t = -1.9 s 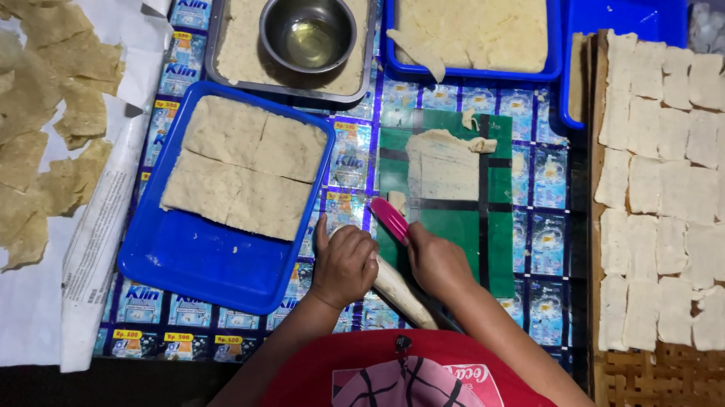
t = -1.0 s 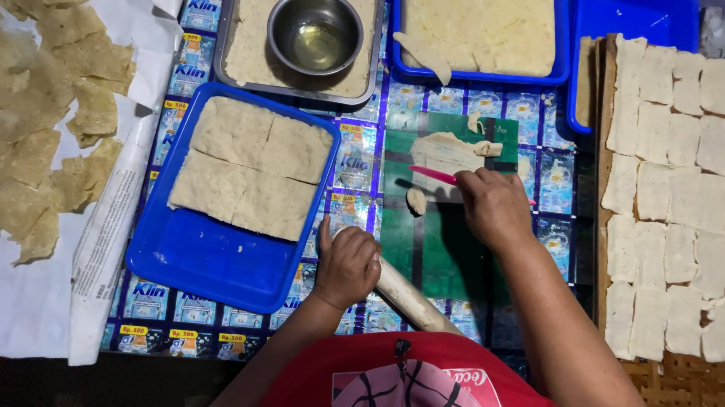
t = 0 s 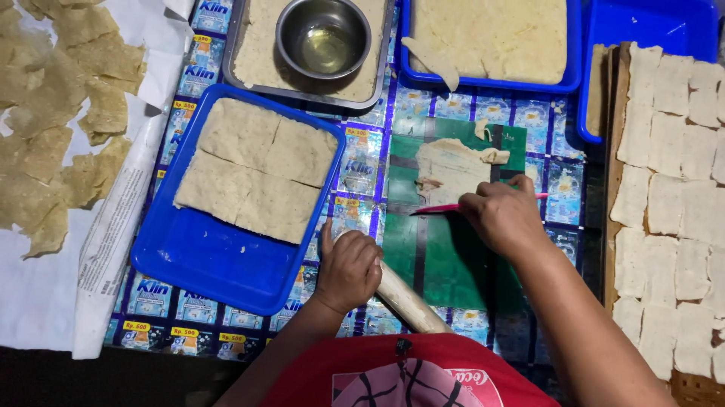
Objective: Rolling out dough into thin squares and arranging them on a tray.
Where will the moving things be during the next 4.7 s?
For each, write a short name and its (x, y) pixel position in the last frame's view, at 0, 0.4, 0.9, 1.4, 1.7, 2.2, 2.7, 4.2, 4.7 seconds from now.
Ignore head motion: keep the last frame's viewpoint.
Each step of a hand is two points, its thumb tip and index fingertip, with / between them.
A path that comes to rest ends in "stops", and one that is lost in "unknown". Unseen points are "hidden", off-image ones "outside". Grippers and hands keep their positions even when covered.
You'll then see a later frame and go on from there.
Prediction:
pink plastic spatula: (470, 206) (443, 246) (468, 192) (471, 193) (470, 221) (472, 183) (463, 195) (492, 170) (505, 230)
right hand: (467, 210)/(472, 210) (447, 259)/(440, 234) (468, 205)/(459, 187) (469, 197)/(459, 187) (469, 222)/(456, 209) (472, 191)/(462, 178) (461, 196)/(451, 186) (487, 176)/(489, 173) (495, 224)/(493, 235)

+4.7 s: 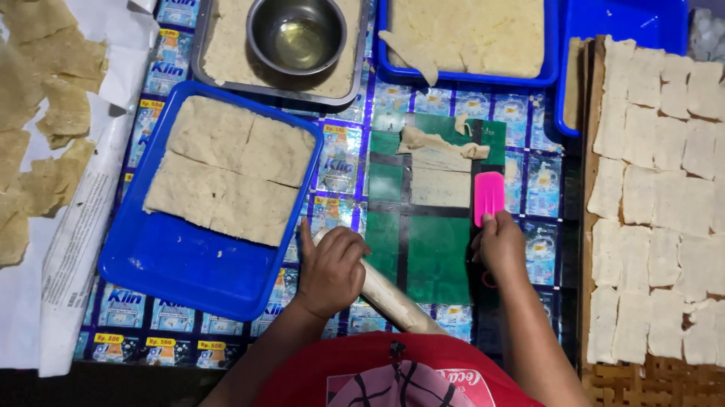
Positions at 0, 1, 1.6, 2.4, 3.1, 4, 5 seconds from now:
pink plastic spatula: (489, 224) (446, 206) (422, 217) (517, 250) outside outside outside
thin cut dough square: (441, 189) (436, 191) (403, 187) (503, 258) outside outside outside
left hand: (355, 256)/(368, 256) (429, 168)/(434, 178) (376, 170)/(374, 168) (461, 211)/(460, 207) (631, 302)/(603, 260) (544, 245)/(533, 227) (558, 289)/(544, 273)
right hand: (479, 217)/(478, 229) (445, 218)/(450, 224) (414, 210)/(413, 221) (512, 236)/(485, 230) outside/(719, 322) outside outside

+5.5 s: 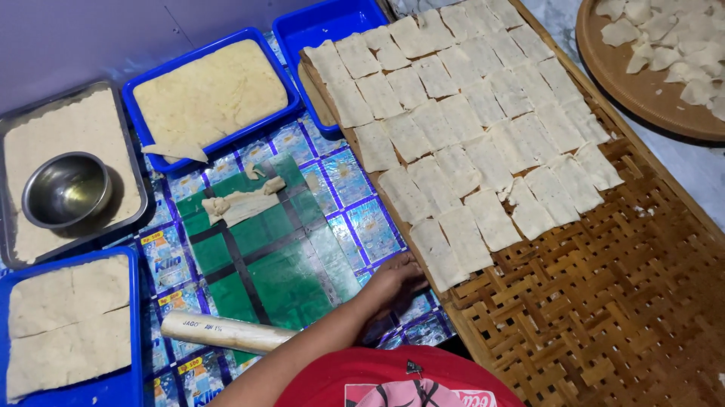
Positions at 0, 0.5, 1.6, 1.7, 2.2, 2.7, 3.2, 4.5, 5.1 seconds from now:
pink plastic spatula: outside outside (280, 281) (263, 262) (278, 246) (288, 225) (360, 256) stops
rolling pin: (238, 335) (238, 335) (238, 335) (238, 335) (238, 335) (246, 370) (248, 223) (252, 216) (256, 230)
sheet of dough: (245, 203) (245, 203) (245, 203) (245, 203) (250, 221) (256, 224) (236, 221) (248, 228) (246, 229)
woven bamboo tray with dough squares: (538, 226) (520, 199) (438, 209) stops
left hand: (422, 268)/(423, 262) (404, 234)/(409, 229) (261, 386)/(240, 355) (256, 389)/(238, 357) (246, 392)/(232, 358) (239, 382)/(232, 348) (237, 248)/(216, 217) (215, 213)/(194, 193) (199, 217)/(180, 187)

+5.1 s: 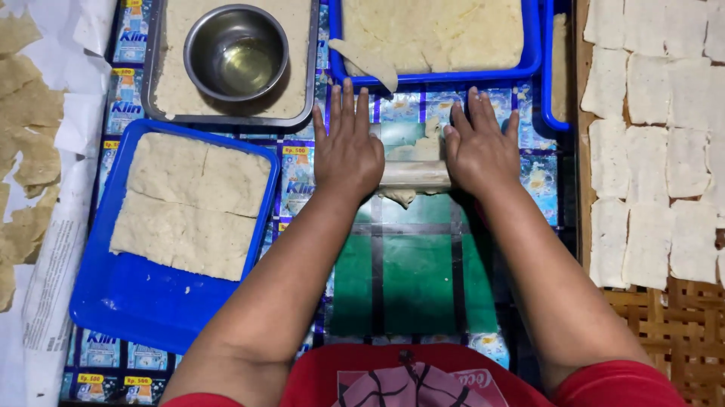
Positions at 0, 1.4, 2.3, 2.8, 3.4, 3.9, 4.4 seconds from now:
rolling pin: (416, 174) (412, 199) (410, 189) (407, 224) (412, 258) (456, 231) (413, 265)
sheet of dough: (412, 172) (415, 183) (410, 209) (410, 204) (417, 211) stops
left hand: (371, 136)/(362, 91) (368, 172)/(361, 131) (360, 142)/(342, 97) (370, 223)/(361, 185) (400, 229)/(402, 198) (500, 170)/(498, 127) (405, 224)/(401, 182)
right hand: (448, 128)/(457, 106) (450, 165)/(456, 141) (445, 136)/(455, 101) (442, 216)/(455, 179) (429, 296)/(439, 256) (486, 263)/(523, 238) (445, 295)/(447, 263)

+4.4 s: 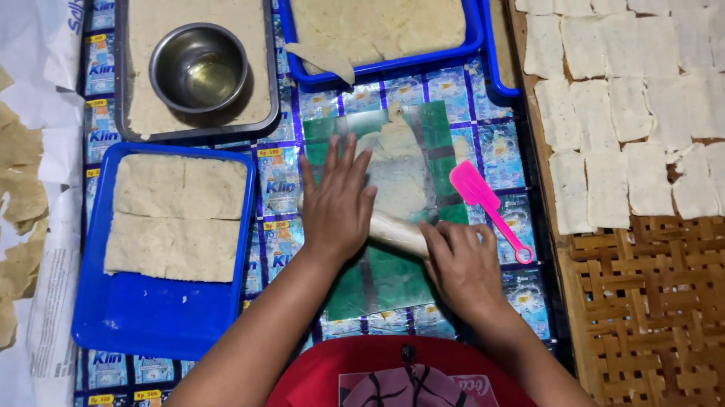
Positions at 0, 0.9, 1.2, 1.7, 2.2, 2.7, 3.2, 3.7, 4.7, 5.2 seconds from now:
pink plastic spatula: (489, 207) (489, 207) (493, 219) (455, 243) (457, 257) (438, 259) (447, 253) (436, 205) (477, 207) (476, 150)
rolling pin: (394, 233) (381, 173) (379, 166) (307, 197) (304, 209) (305, 209) (306, 206) (308, 200) (304, 205) (307, 206)
left hand: (376, 187)/(369, 149) (363, 179)/(342, 137) (355, 199)/(337, 166) (311, 263)/(303, 232) (309, 275)/(314, 253) stops
right hand: (426, 255)/(422, 222) (472, 160)/(479, 157) (490, 246)/(496, 216) (458, 263)/(461, 240) (452, 268)/(462, 259) (442, 270)/(450, 249) (449, 268)/(458, 247) (440, 219)/(448, 199) (476, 211)/(461, 198) (496, 147)/(483, 142)

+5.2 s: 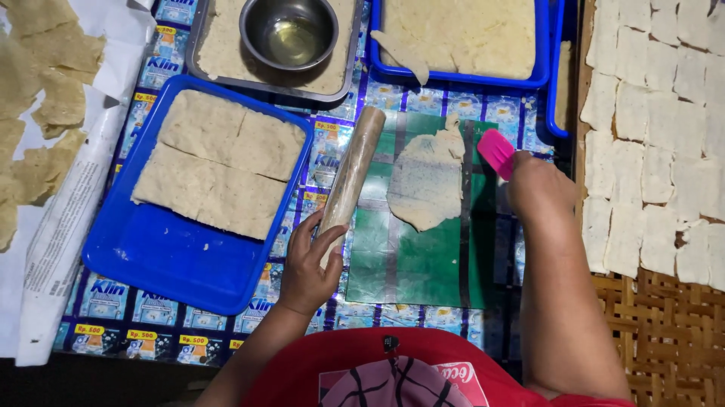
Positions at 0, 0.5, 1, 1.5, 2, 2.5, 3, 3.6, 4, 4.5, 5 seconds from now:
pink plastic spatula: (515, 170) (533, 212) (487, 205) (497, 239) (511, 211) (446, 204) (459, 253) (458, 260) (395, 231) (414, 250) (400, 217)
rolling pin: (350, 183) (350, 180) (351, 182) (346, 181) (347, 182) (348, 182) (345, 181) (343, 185) (346, 192) (346, 199) (342, 184)
small dough scrap: hidden hidden hidden (418, 218) (418, 218) (418, 218) (410, 218) (407, 220) (388, 214) (362, 219) (362, 219)
right hand: (527, 172)/(512, 165) (524, 213)/(524, 210) (481, 206)/(482, 210) (492, 243)/(492, 248) (513, 214)/(505, 214) (439, 211)/(442, 208) (455, 256)/(456, 261) (454, 257)/(456, 262) (394, 253)/(399, 249) (413, 252)/(419, 251) (399, 221)/(405, 220)

